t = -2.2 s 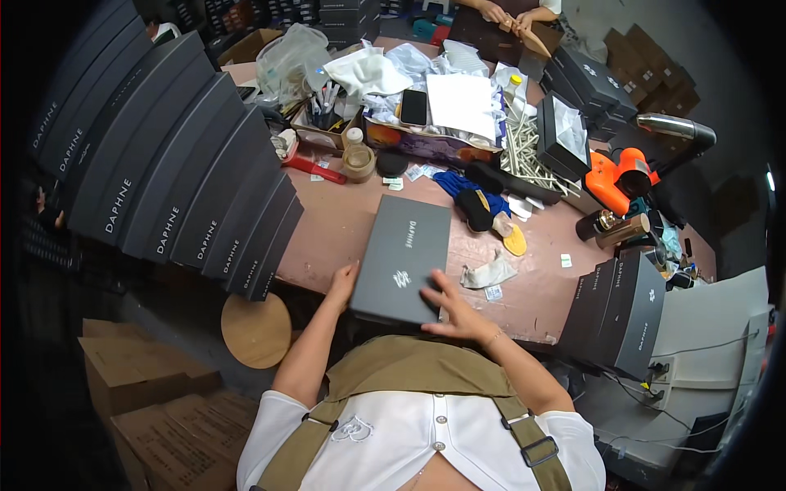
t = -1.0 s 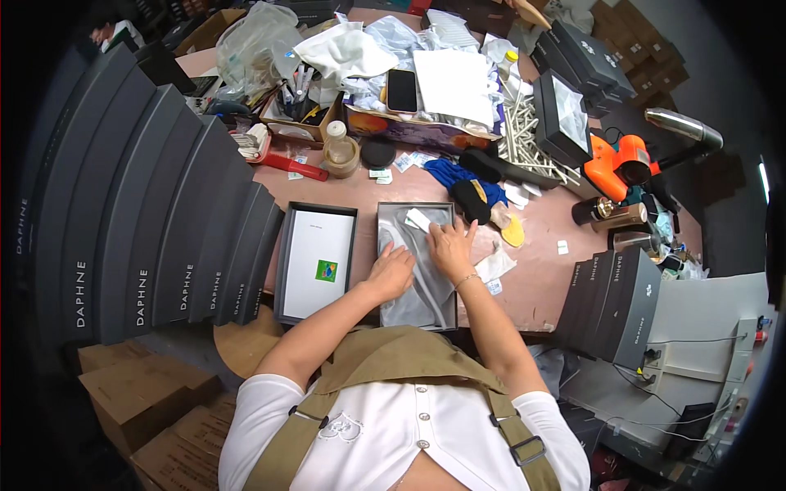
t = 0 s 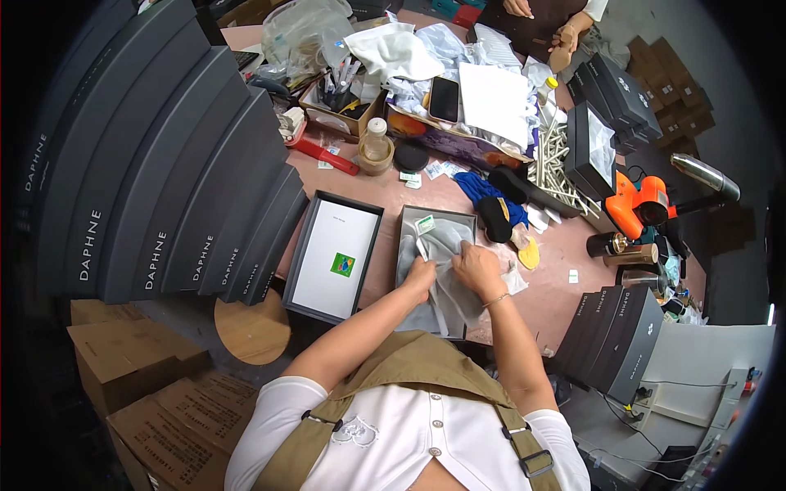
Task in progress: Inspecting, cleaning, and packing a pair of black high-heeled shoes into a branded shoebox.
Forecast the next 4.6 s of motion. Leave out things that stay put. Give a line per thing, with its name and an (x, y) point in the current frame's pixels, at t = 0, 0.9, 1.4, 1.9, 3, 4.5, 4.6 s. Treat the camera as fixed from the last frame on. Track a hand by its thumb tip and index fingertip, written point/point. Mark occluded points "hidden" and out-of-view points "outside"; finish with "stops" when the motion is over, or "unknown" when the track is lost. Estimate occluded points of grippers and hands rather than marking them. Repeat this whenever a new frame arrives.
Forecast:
black high-heeled shoe with buckle: hidden hidden hidden (490, 323) (363, 299) (415, 270) (420, 268)
white fabric dust bag: (442, 273) (454, 230) (401, 265) (382, 285) (342, 234) stops
left hand: (435, 262)/(437, 259) (412, 260)/(442, 256) (343, 286)/(371, 265) (288, 251)/(293, 245) (334, 255)/(370, 264) (363, 282)/(416, 218) (372, 287)/(418, 218)
right hand: (458, 262)/(467, 256) (469, 274)/(493, 242) (454, 305)/(455, 293) (520, 330)/(494, 307) (417, 296)/(421, 282) (475, 266)/(448, 239) (474, 266)/(445, 239)

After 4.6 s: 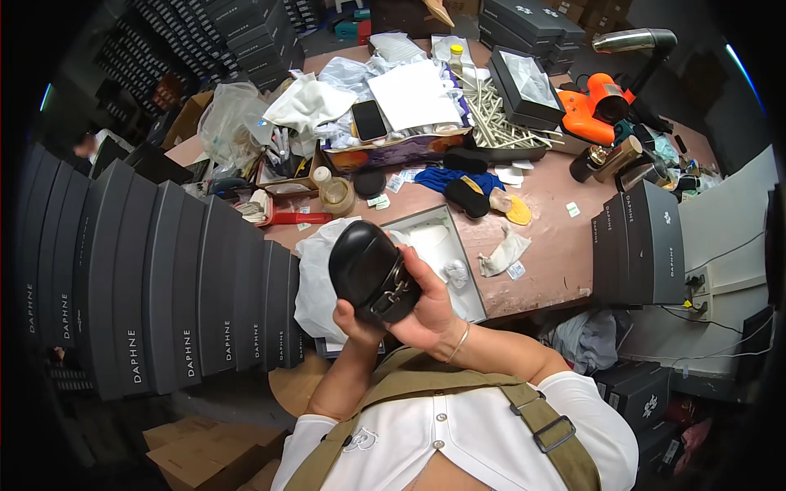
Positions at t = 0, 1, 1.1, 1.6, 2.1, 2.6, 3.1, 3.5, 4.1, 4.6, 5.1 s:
black high-heeled shoe with buckle: (375, 276) (422, 354) (425, 353) (409, 343) (370, 332) (373, 328) (405, 314) (401, 311) (391, 309) (393, 313) (380, 313)
white cardboard shoe insert: hidden hidden hidden hidden hidden (412, 262) (409, 315) (411, 304) (394, 321) hidden hidden
left hand: (335, 308)/(363, 236) (387, 415)/(379, 368) (390, 419)/(383, 371) (372, 404)/(364, 363) (325, 265)/(353, 266) (336, 316)/(368, 300) (361, 291)/(393, 283) (364, 286)/(399, 277) (356, 291)/(386, 279) (357, 298)/(387, 285) (379, 312)/(375, 296)
right hand: (420, 253)/(383, 243) (451, 375)/(396, 368) (460, 381)/(393, 366) (402, 366)/(383, 379) (425, 251)/(424, 242) (425, 258)/(422, 253) (428, 326)/(424, 322) (435, 338)/(422, 328) (418, 347)/(419, 344) (393, 311)/(396, 309) (450, 275)/(445, 256)

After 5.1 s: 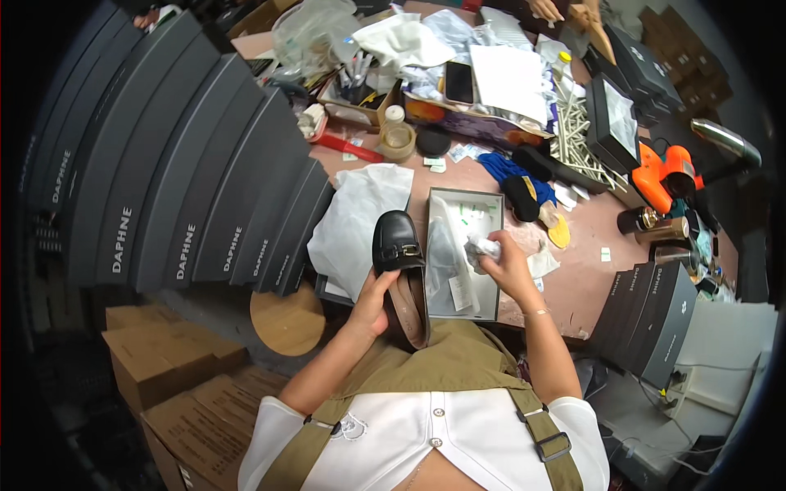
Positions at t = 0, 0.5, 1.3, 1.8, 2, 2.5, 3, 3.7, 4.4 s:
black high-heeled shoe with buckle: (400, 275) (415, 268) (410, 263) (419, 267) (422, 257) (382, 260) (395, 274) (423, 276) (421, 287)
crumpled paper ball: (483, 250) (430, 293) hidden hidden hidden hidden hidden hidden hidden
off-white cleaning cloth: (540, 261) (540, 261) (540, 261) (540, 261) (540, 261) (540, 261) (540, 261) (521, 267) (540, 291)
left hand: (401, 274)/(401, 255) (410, 269)/(406, 257) (414, 269)/(407, 258) (425, 279)/(415, 255) (411, 274)/(400, 249) (382, 259)/(411, 248) (394, 286)/(416, 281) (439, 281)/(438, 279) (445, 298)/(439, 291)
right hand: (481, 263)/(483, 244) (439, 308)/(424, 286) (422, 277)/(429, 270) (426, 258)/(432, 208) (423, 253)/(431, 198) (411, 331)/(409, 290) (441, 333)/(435, 300) (527, 257)/(533, 253) (504, 317)/(511, 308)

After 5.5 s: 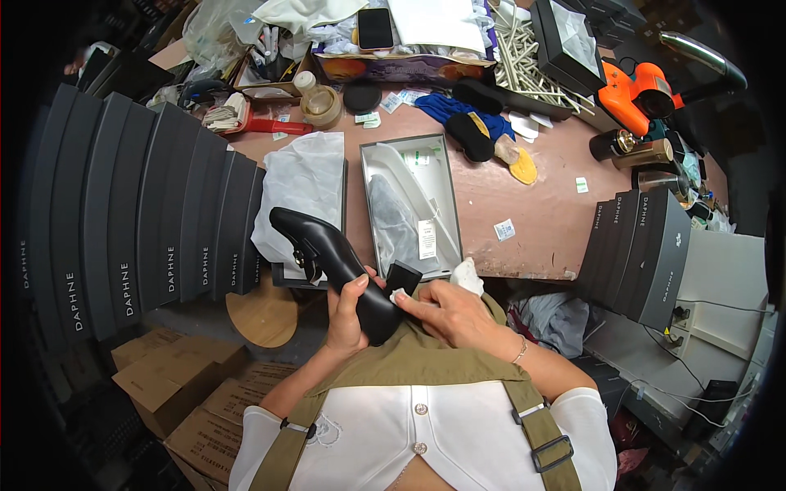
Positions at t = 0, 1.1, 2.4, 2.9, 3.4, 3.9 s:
black high-heeled shoe with buckle: (336, 266) (346, 263) (358, 266) (345, 261) (307, 261) (285, 261)
off-white cleaning cloth: (464, 279) (474, 266) (459, 272) (454, 281) (335, 97) (318, 81)
left hand: (361, 276)/(366, 270) (363, 275)/(374, 271) (370, 274)/(382, 273) (363, 276)/(374, 270) (328, 277)/(342, 268) (304, 274)/(313, 266)
right hand: (424, 313)/(396, 292) (431, 304)/(408, 281) (425, 320)/(403, 304) (464, 290)/(447, 275) (344, 98)/(338, 90) (317, 95)/(313, 75)

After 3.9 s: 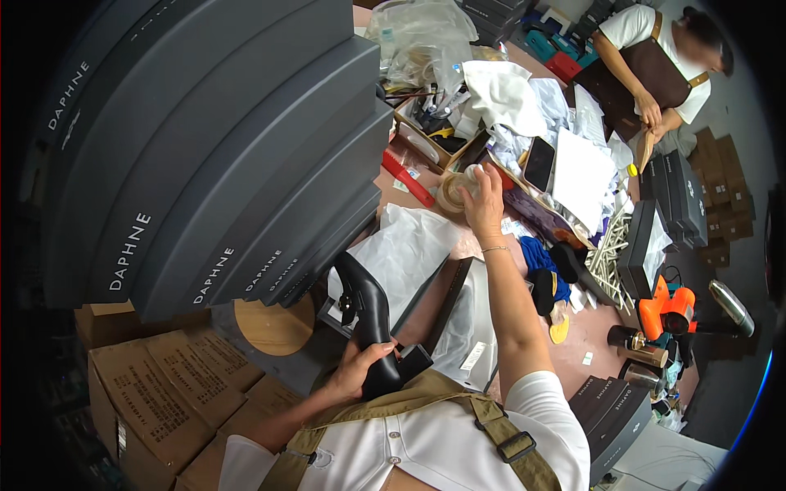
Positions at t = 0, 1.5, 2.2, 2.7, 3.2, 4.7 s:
black high-heeled shoe with buckle: (371, 322) (434, 352) (441, 356) (440, 354) (435, 348) (431, 355)
off-white cleaning cloth: (473, 174) (458, 394) (469, 393) (469, 390) (514, 378) (470, 405)
left hand: (389, 347)/(391, 338) (445, 360)/(447, 369) (452, 367)/(450, 372) (449, 372)/(447, 368) (443, 364)/(450, 363) (440, 361)/(443, 369)
right hand: (465, 186)/(476, 168) (457, 419)/(453, 403) (465, 420)/(468, 398) (465, 418)/(464, 395) (509, 394)/(512, 375) (458, 429)/(460, 413)

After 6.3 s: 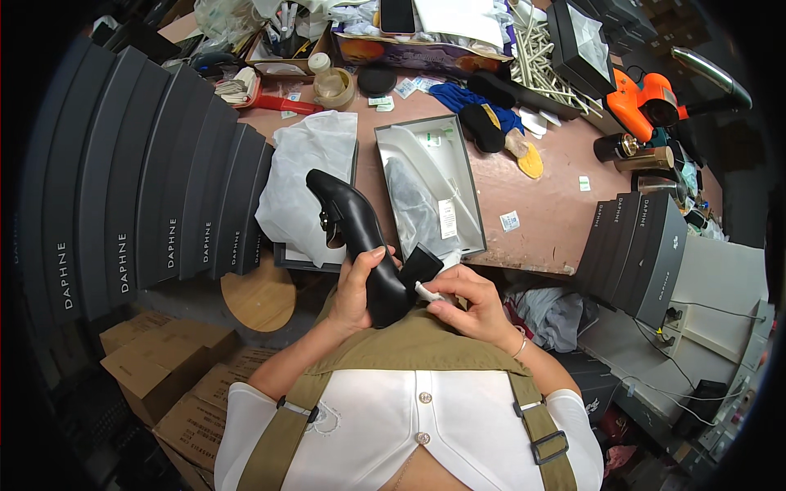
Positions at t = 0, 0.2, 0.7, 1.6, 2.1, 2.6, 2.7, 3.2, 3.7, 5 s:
black high-heeled shoe with buckle: (361, 241) (361, 240) (364, 238) (369, 237) (367, 238) (377, 237) (375, 239) (379, 237) (374, 237) (372, 232)
off-white cleaning cloth: (430, 288) (425, 286) (418, 275) (426, 289) (450, 267) (451, 256) (451, 262) (452, 254) (458, 261) (477, 252)
left hand: (375, 248)/(389, 251) (376, 248)/(390, 249) (380, 243)/(392, 245) (384, 242)/(396, 244) (383, 244)/(393, 245) (398, 253)/(393, 236) (396, 251)/(393, 235) (392, 244)/(399, 245) (391, 245)/(399, 244) (385, 243)/(395, 238)
right hand: (435, 304)/(426, 289) (422, 294)/(425, 280) (421, 292)/(419, 280) (432, 293)/(437, 287) (428, 300)/(430, 291) (425, 294)/(428, 283) (426, 298)/(429, 287) (429, 288)/(431, 279) (427, 294)/(431, 284) (472, 221)/(475, 219)

